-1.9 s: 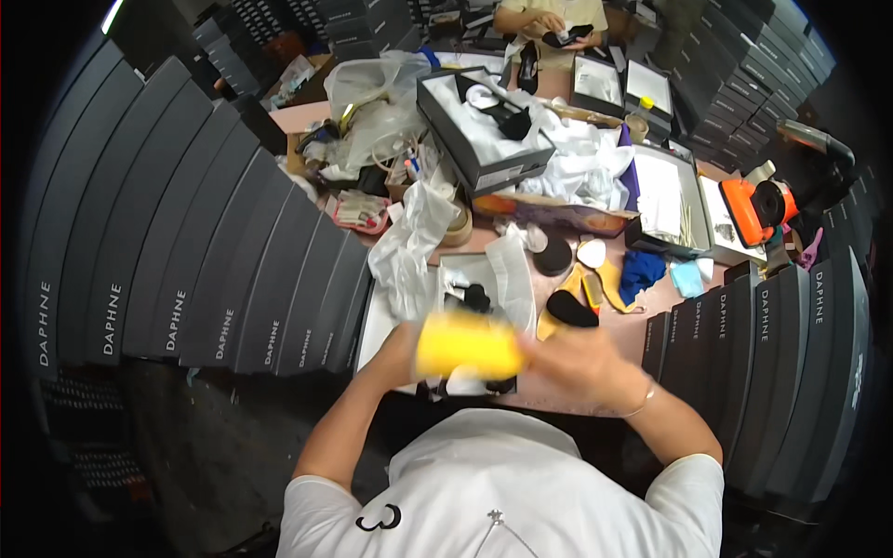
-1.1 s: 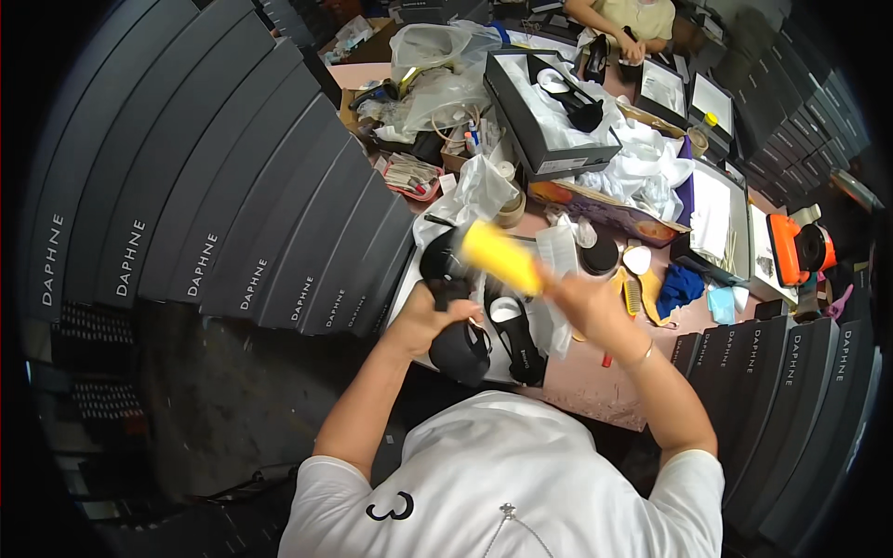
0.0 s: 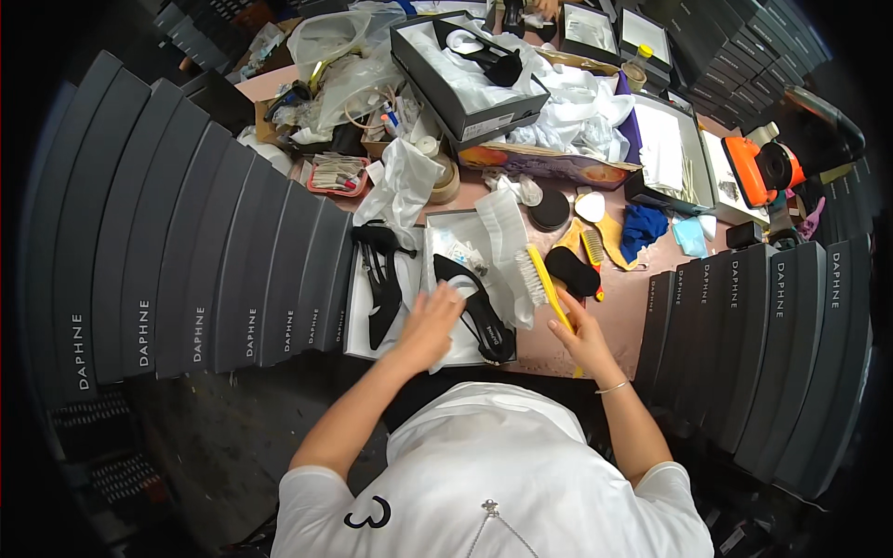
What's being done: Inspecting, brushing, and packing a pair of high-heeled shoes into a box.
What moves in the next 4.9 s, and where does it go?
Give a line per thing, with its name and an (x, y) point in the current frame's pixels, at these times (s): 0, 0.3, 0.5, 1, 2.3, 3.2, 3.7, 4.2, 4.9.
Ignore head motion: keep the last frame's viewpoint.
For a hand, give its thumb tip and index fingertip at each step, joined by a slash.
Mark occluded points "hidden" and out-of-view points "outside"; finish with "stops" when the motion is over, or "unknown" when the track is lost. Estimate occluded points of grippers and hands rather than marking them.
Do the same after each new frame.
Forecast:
large yellow brush with white bristles: (548, 290) (567, 280) (584, 257) (478, 253) (506, 275) (513, 279) (457, 361) (456, 311) (489, 230)
black high-heeled shoe: (476, 308) (474, 315) (457, 277) (459, 323) (441, 305) (419, 273) (421, 322) (412, 356) (422, 349)
left hand: (444, 328)/(449, 287) (467, 335)/(491, 309) (467, 313)/(478, 286) (486, 296)/(479, 281) (434, 333)/(428, 300) (408, 295)/(369, 244) (433, 308)/(440, 286) (419, 323)/(410, 284) (378, 352)/(429, 342)
right hand: (551, 319)/(559, 286) (567, 311)/(570, 279) (574, 301)/(583, 259) (498, 309)/(509, 248) (543, 298)/(536, 259) (481, 319)/(469, 289) (531, 325)/(507, 296) (529, 282)/(511, 252) (478, 246)/(460, 258)

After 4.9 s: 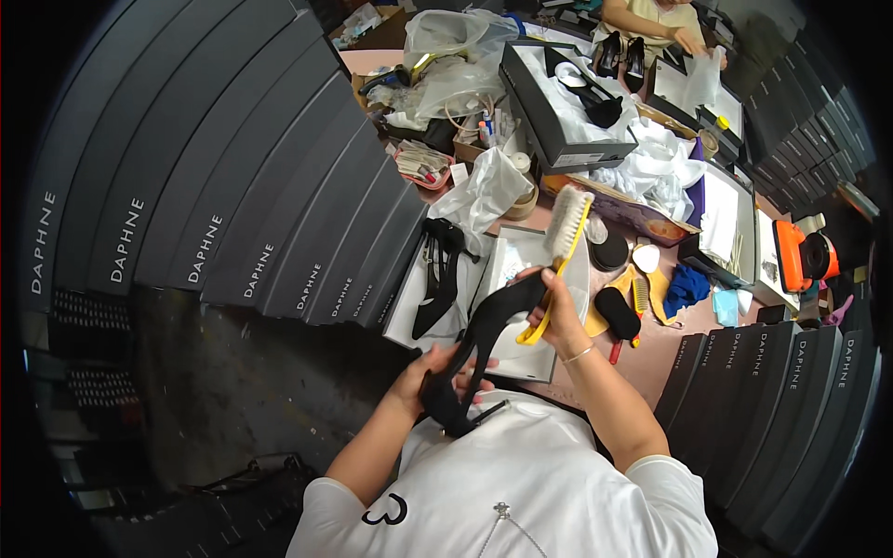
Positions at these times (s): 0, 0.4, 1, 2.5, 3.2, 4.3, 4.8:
large yellow brush with white bristles: (560, 255) (565, 281) (617, 252) (530, 277) (519, 261) (558, 319) (644, 321)
black high-heeled shoe: (477, 349) (488, 330) (488, 300) (458, 287) (478, 318) (495, 279) (522, 258)
left hand: (430, 343)/(478, 346) (459, 336)/(480, 311) (457, 346)/(455, 300) (436, 331)/(432, 285) (471, 290)/(500, 290) (484, 246)/(500, 244) (504, 255)/(543, 257)
right hand: (547, 267)/(526, 274) (597, 312)/(584, 280) (609, 295)/(598, 255) (546, 315)/(549, 275) (495, 295)/(512, 250) (564, 356)/(581, 318) (626, 335)/(649, 309)

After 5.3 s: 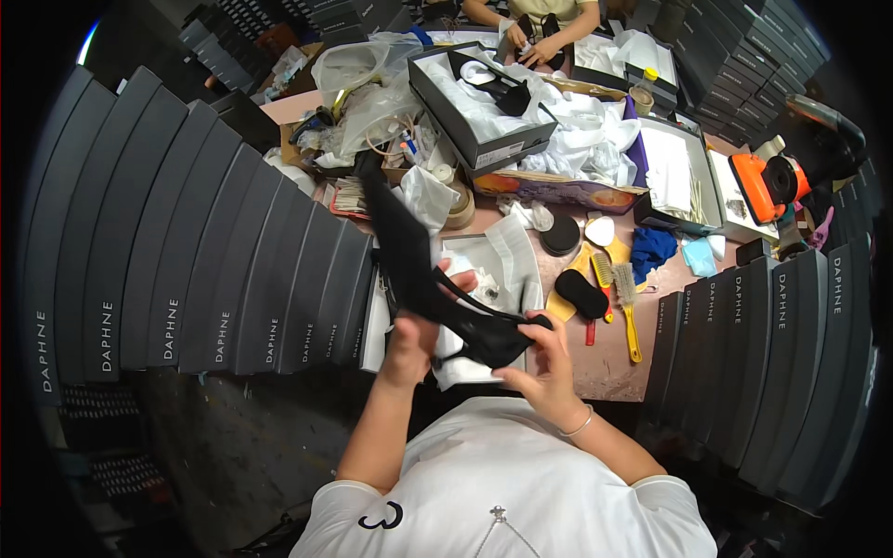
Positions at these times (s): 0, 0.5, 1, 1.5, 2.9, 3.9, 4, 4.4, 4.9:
black high-heeled shoe: (433, 286) (411, 349) (422, 332) (417, 339) (598, 301) (496, 356) (508, 345) (523, 357) (514, 358)
white translucent shoe bag: (427, 197) (427, 197) (427, 197) (427, 197) (451, 276) (413, 294) (434, 287) (457, 271) (501, 291)
left hand: (390, 322)/(448, 264) (413, 351)/(395, 288) (428, 339)/(399, 284) (398, 330)/(420, 330) (399, 218)/(401, 205) (455, 327)/(455, 318) (435, 333)/(438, 319) (460, 305)/(461, 290) (477, 356)/(503, 346)
right hand: (497, 372)/(516, 325) (511, 389)/(518, 332) (492, 399)/(477, 377) (463, 368)/(463, 346) (610, 374)/(599, 300) (542, 381)/(497, 342) (544, 353)/(506, 319) (587, 365)/(520, 345) (531, 353)/(521, 334)

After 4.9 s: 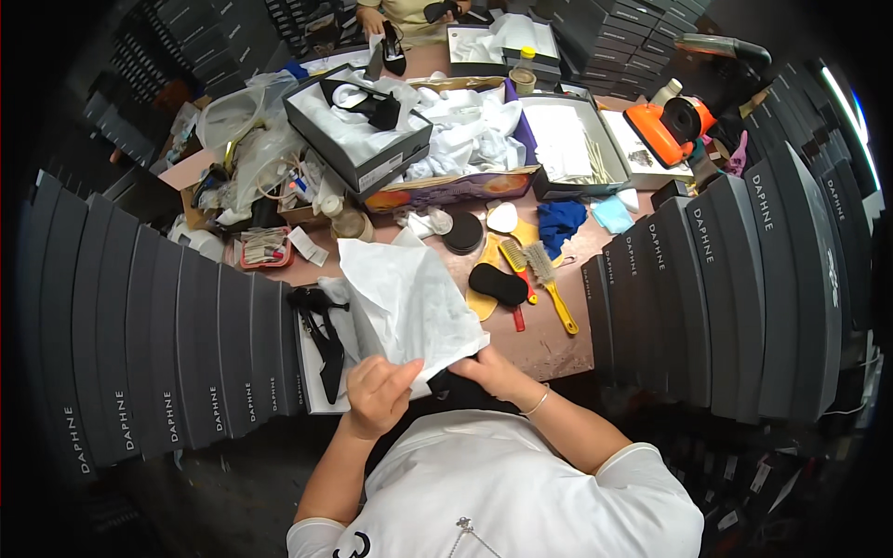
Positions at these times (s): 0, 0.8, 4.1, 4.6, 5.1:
black high-heeled shoe: (324, 339) (324, 339) (357, 315) (352, 326) (340, 352)
white translucent shoe bag: (409, 307) (445, 327) (547, 285) stops
black oval sponge: (498, 285) (498, 285) (476, 232) (393, 310) (418, 349)
left hand: (402, 376)/(420, 361) (386, 346)/(389, 336) (395, 332)/(392, 325) (385, 351)/(379, 336) (365, 354)/(359, 327)
right hand: (457, 358)/(445, 341) (469, 358)/(469, 332) (483, 248)/(478, 224) (423, 313)/(391, 309) (437, 352)/(406, 338)

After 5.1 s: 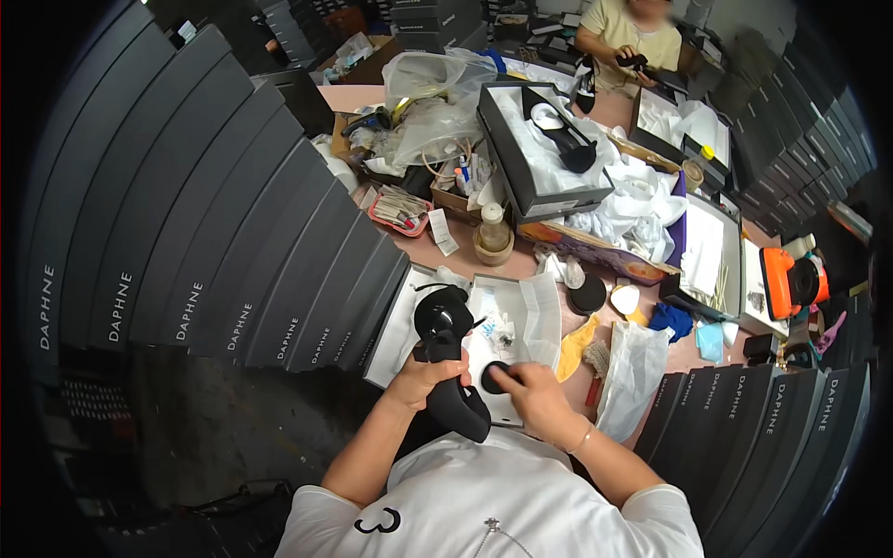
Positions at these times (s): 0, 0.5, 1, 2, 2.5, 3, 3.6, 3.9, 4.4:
black high-heeled shoe: (449, 360) (454, 404) (440, 391) (511, 391) (551, 370) (511, 420) (563, 406) (587, 386) (550, 397)
white translucent shoe bag: (426, 300) (426, 300) (426, 300) (439, 312) (465, 319) (449, 322) (438, 328) (441, 315) (447, 322)
black oval sponge: (497, 377) (591, 345) stops
left hand: (462, 367)/(466, 338) (460, 415)/(468, 403) (456, 402)/(465, 390) (426, 288)/(430, 284) (466, 319)/(453, 327) (480, 319)/(466, 318) (485, 345)/(484, 339) (471, 346)/(454, 328) (472, 311)/(464, 293)
right hand: (518, 391)/(499, 367) (505, 387)/(491, 365) (470, 415)/(460, 362) (525, 462)/(521, 399) (558, 442)/(538, 364) (521, 493)/(523, 428) (533, 462)/(555, 410) (566, 436)/(566, 395) (539, 444)/(536, 402)

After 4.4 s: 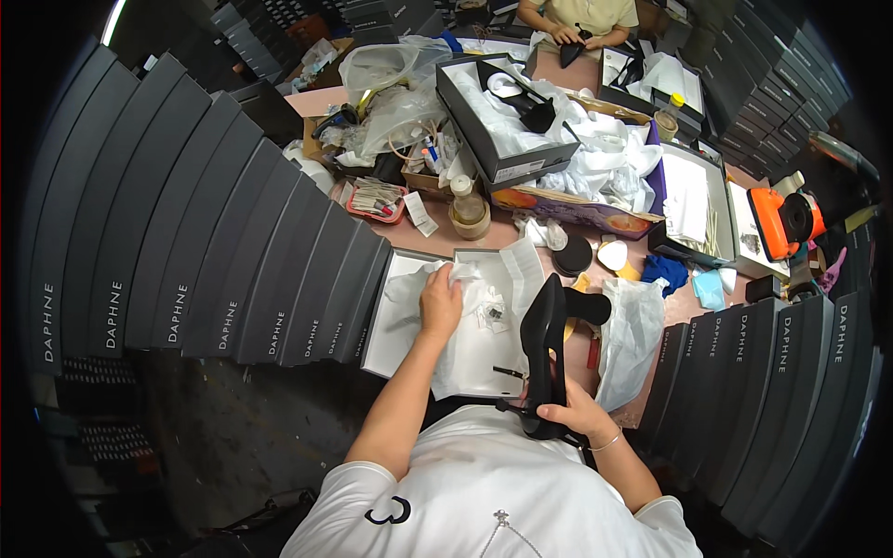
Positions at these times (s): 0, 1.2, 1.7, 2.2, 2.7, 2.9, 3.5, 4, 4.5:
black high-heeled shoe: (546, 360) (480, 370) (468, 352) (478, 361) (468, 348) (441, 356) (410, 356) hidden hidden
white translucent shoe bag: (435, 297) (412, 322) (414, 317) (407, 309) (443, 319) (413, 320) (423, 347) (417, 374) (499, 303)
left hand: (461, 285)/(451, 268) (383, 319)/(381, 314) (393, 346)/(384, 329) (429, 356)/(427, 338) (471, 403)/(481, 387) (414, 358)/(412, 349) (372, 358)/(372, 351) (365, 429)/(399, 413) (470, 386)/(463, 365)
right hand: (539, 410)/(532, 368) (493, 398)/(470, 384) (488, 338)/(451, 351) (492, 340)/(453, 366) (456, 328)/(440, 328) (429, 345)/(433, 341) (476, 359)/(477, 353) (367, 464)/(370, 455) (505, 315)/(507, 298)

